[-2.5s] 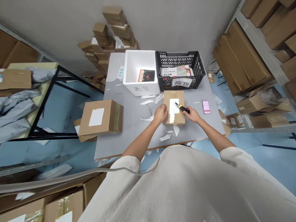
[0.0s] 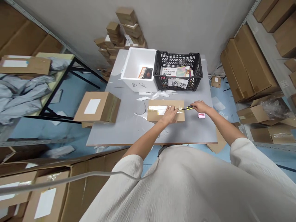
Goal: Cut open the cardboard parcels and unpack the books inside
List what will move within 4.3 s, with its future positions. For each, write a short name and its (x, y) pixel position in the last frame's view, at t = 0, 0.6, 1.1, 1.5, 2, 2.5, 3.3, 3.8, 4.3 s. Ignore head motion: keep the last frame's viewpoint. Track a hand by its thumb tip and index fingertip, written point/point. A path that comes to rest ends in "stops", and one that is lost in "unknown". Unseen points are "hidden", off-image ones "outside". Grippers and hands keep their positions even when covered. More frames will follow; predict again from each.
small taped cardboard parcel: (166, 111) (166, 111) (166, 111) (167, 111) (167, 111) (167, 111) (168, 111) (175, 116) (175, 109)
black and yellow utility knife: (189, 108) (191, 112) (190, 115) (193, 113) (191, 115) (191, 114) (188, 110) (195, 104) (195, 107)
left hand: (175, 122)/(178, 111) (175, 123)/(179, 111) (175, 122)/(178, 111) (175, 111)/(178, 105) (176, 111)/(179, 102) (177, 110)/(179, 103) (161, 124)/(156, 108) (165, 113)/(162, 105) (163, 107)/(161, 103)
right hand: (192, 108)/(189, 107) (193, 114)/(193, 115) (190, 116)/(191, 117) (193, 113)/(193, 114) (192, 117)/(190, 113) (192, 116)/(191, 111) (186, 113)/(187, 111) (193, 104)/(195, 105) (193, 108)/(193, 108)

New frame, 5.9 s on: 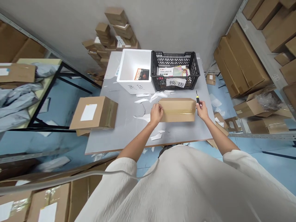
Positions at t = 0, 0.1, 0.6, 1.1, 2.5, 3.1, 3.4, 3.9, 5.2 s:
small taped cardboard parcel: (177, 110) (177, 109) (176, 102) (176, 108) stops
black and yellow utility knife: (198, 100) (197, 100) (193, 103) (195, 105) (169, 107) (168, 106) (169, 106) (175, 106) (203, 105)
left hand: (161, 109)/(162, 107) (164, 110)/(165, 106) (168, 113)/(165, 103) (166, 118)/(165, 110) (168, 118)/(168, 112) stops
right hand: (196, 104)/(196, 101) (195, 103)/(196, 102) (192, 105)/(193, 105) (194, 106)/(193, 106) (167, 108)/(168, 108) (166, 109)/(168, 108) (168, 107)/(168, 108) (173, 108)/(175, 109) (204, 106)/(206, 108)

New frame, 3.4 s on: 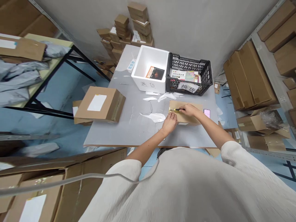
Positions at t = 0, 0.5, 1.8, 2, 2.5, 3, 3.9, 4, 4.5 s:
black and yellow utility knife: (179, 110) (185, 111) (212, 114) (211, 113) (208, 115) (205, 113) (207, 118) stops
left hand: (176, 121)/(176, 115) (176, 120)/(176, 114) (176, 120)/(175, 114) (182, 121)/(184, 114) (187, 123)/(188, 114) stops
right hand: (179, 111)/(178, 111) (184, 112)/(184, 114) (213, 115)/(214, 117) (213, 114)/(213, 116) (211, 117)/(210, 117) (209, 114)/(206, 113) (208, 119)/(209, 122) stops

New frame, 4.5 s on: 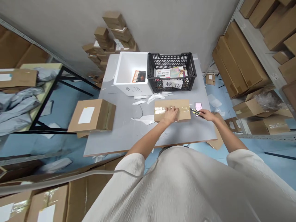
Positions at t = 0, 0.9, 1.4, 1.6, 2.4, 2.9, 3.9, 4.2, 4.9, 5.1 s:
small taped cardboard parcel: (173, 110) (172, 110) (172, 110) (172, 109) (172, 110) (172, 111) (169, 112) (169, 113) (165, 110) (166, 110)
black and yellow utility knife: (197, 112) (196, 112) (196, 111) (196, 111) (198, 104) (177, 101) (180, 105) (173, 99) (181, 99) (184, 104)
left hand: (177, 120)/(178, 111) (175, 111)/(177, 101) (175, 109)/(177, 101) (175, 108)/(177, 101) (176, 108)/(177, 101) (169, 120)/(169, 111) (168, 113)/(166, 109) (180, 121)/(172, 109) (173, 123)/(170, 109) (166, 122)/(170, 106)
right hand: (197, 113)/(199, 116) (197, 114)/(195, 109) (197, 114)/(196, 109) (197, 114)/(196, 109) (198, 107)/(198, 103) (178, 104)/(177, 101) (180, 108)/(180, 105) (174, 102)/(175, 100) (181, 102)/(182, 102) (184, 107)/(185, 106)

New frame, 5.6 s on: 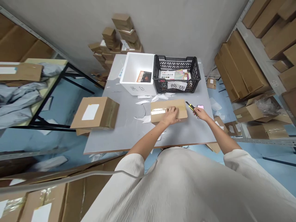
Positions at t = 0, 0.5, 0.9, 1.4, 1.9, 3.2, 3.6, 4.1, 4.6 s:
left hand: (179, 120)/(179, 110) (178, 121)/(181, 109) (177, 122)/(179, 111) (176, 122)/(180, 111) (178, 120)/(180, 108) (176, 110)/(177, 102) (178, 111)/(177, 102) (178, 109)/(177, 103) (178, 111)/(177, 104)
right hand: (192, 108)/(193, 111) (195, 110)/(194, 111) (194, 110)/(191, 109) (191, 111)/(190, 111) (195, 113)/(195, 115) (192, 116)/(190, 112) (192, 116)/(190, 112) (192, 115)/(191, 111) (195, 113)/(194, 110)

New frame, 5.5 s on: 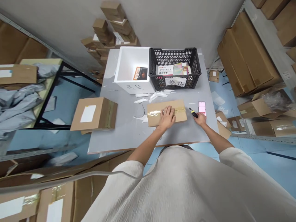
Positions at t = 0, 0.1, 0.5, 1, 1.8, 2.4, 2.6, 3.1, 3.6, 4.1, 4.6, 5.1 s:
left hand: (174, 116)/(174, 109) (174, 117)/(174, 110) (170, 119)/(171, 112) (166, 121)/(168, 113) (151, 118)/(147, 110) (151, 120)/(148, 112) (151, 120)/(149, 112) (144, 116)/(145, 115) (149, 136)/(150, 129) (155, 138)/(162, 124) (151, 137)/(148, 119) (152, 137)/(146, 120)
right hand: (194, 117)/(195, 115) (193, 115)/(194, 114) (193, 113)/(195, 112) (194, 115)/(194, 113) (182, 112)/(182, 108) (179, 100)/(180, 95) (178, 101)/(178, 97) (175, 103)/(177, 98) (175, 105)/(178, 98) (174, 109)/(178, 98) stops

